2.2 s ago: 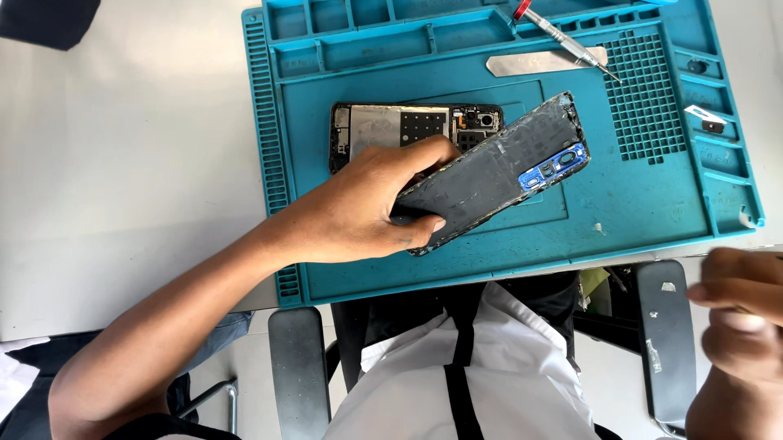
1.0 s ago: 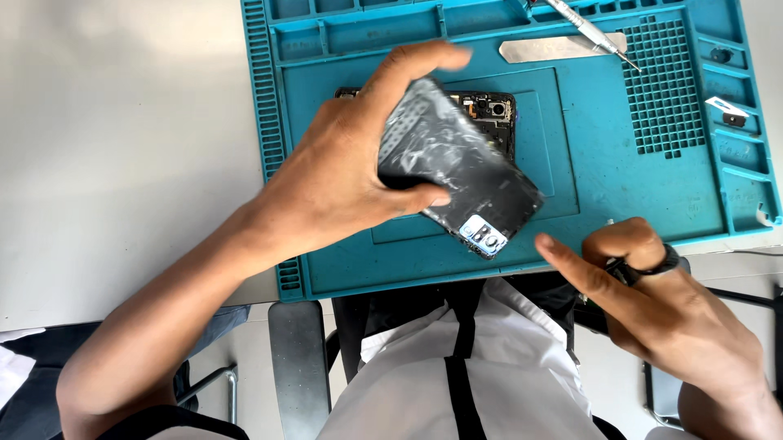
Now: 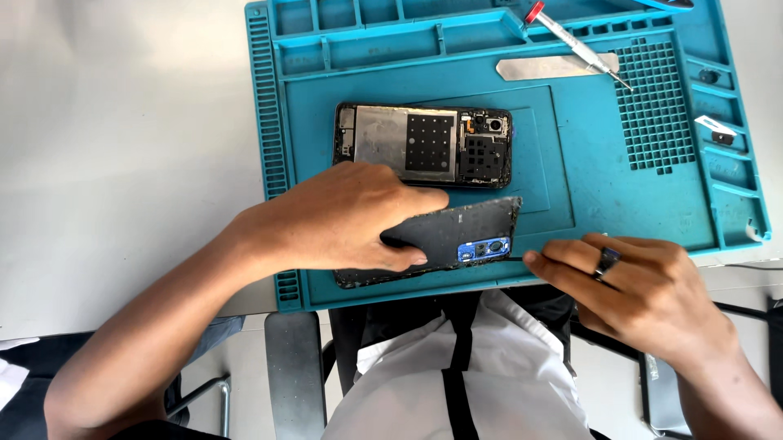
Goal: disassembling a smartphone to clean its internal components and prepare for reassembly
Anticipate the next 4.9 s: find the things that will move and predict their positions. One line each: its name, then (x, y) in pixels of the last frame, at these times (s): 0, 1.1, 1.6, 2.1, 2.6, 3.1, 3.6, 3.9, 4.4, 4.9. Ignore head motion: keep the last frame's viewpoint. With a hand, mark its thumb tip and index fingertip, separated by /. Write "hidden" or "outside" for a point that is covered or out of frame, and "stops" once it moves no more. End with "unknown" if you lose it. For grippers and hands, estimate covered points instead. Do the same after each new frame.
right hand: (583, 259)/(534, 255) (536, 262)/(529, 256) (502, 259)/(499, 272) (437, 273)/(439, 283) (477, 269)/(480, 283) (483, 265)/(492, 281) (460, 272)/(450, 286) (485, 266)/(504, 285) (458, 266)/(455, 281) (451, 270)/(439, 288)

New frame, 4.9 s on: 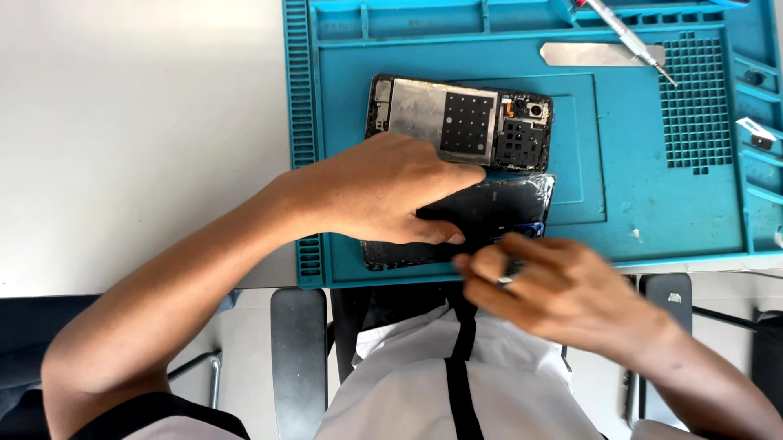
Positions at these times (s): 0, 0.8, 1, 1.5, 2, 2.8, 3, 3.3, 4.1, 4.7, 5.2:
black phone back cover with blue camera surround: (456, 222) (462, 219) (518, 199) (576, 220) (576, 221) (567, 212) (587, 222) (706, 265) (532, 230) (574, 216) (585, 208)
thin black scraping knife: hidden (582, 269) hidden hidden hidden (583, 268) (551, 273) (616, 301) hidden hidden hidden
left hand: (456, 240)/(438, 201) (474, 198)/(433, 213) (505, 183)/(546, 176) (489, 155)/(500, 173) (459, 154)/(478, 172) (501, 172)/(513, 177) (544, 180)/(534, 185) (662, 230)/(627, 232) (512, 235)/(500, 225) (553, 229)/(542, 222) (562, 214)/(550, 203)
right hand: (481, 253)/(469, 270) (557, 267)/(567, 234) (591, 242)/(662, 155) (601, 252)/(626, 286) (614, 246)/(617, 273) (595, 237)/(615, 271) (619, 244)/(619, 263) (738, 277)/(728, 305) outside (683, 214)/(709, 231) (716, 9)/outside

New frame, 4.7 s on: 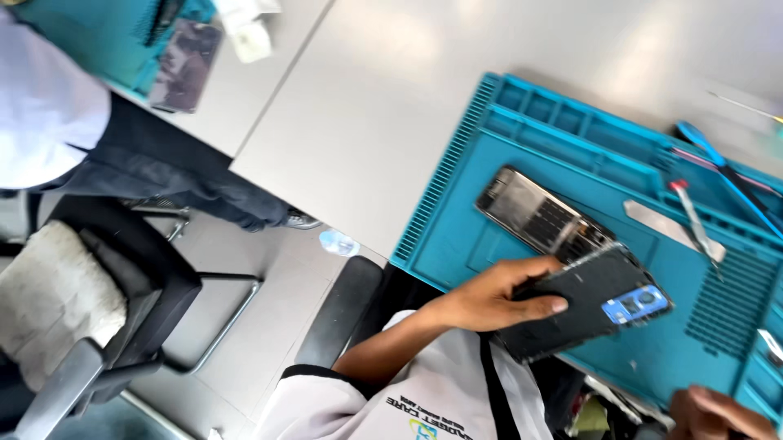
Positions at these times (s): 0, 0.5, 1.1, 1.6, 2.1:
black phone back cover with blue camera surround: (577, 303) (591, 309) (558, 293) (678, 399) (676, 411)
left hand: (561, 302)/(558, 298) (574, 303)/(572, 295) (552, 297)/(553, 266) (682, 404)/(673, 377) (684, 419)/(680, 386)
right hand: (692, 390)/(707, 417) (764, 245)/(741, 200) (770, 312)/(763, 284) unknown

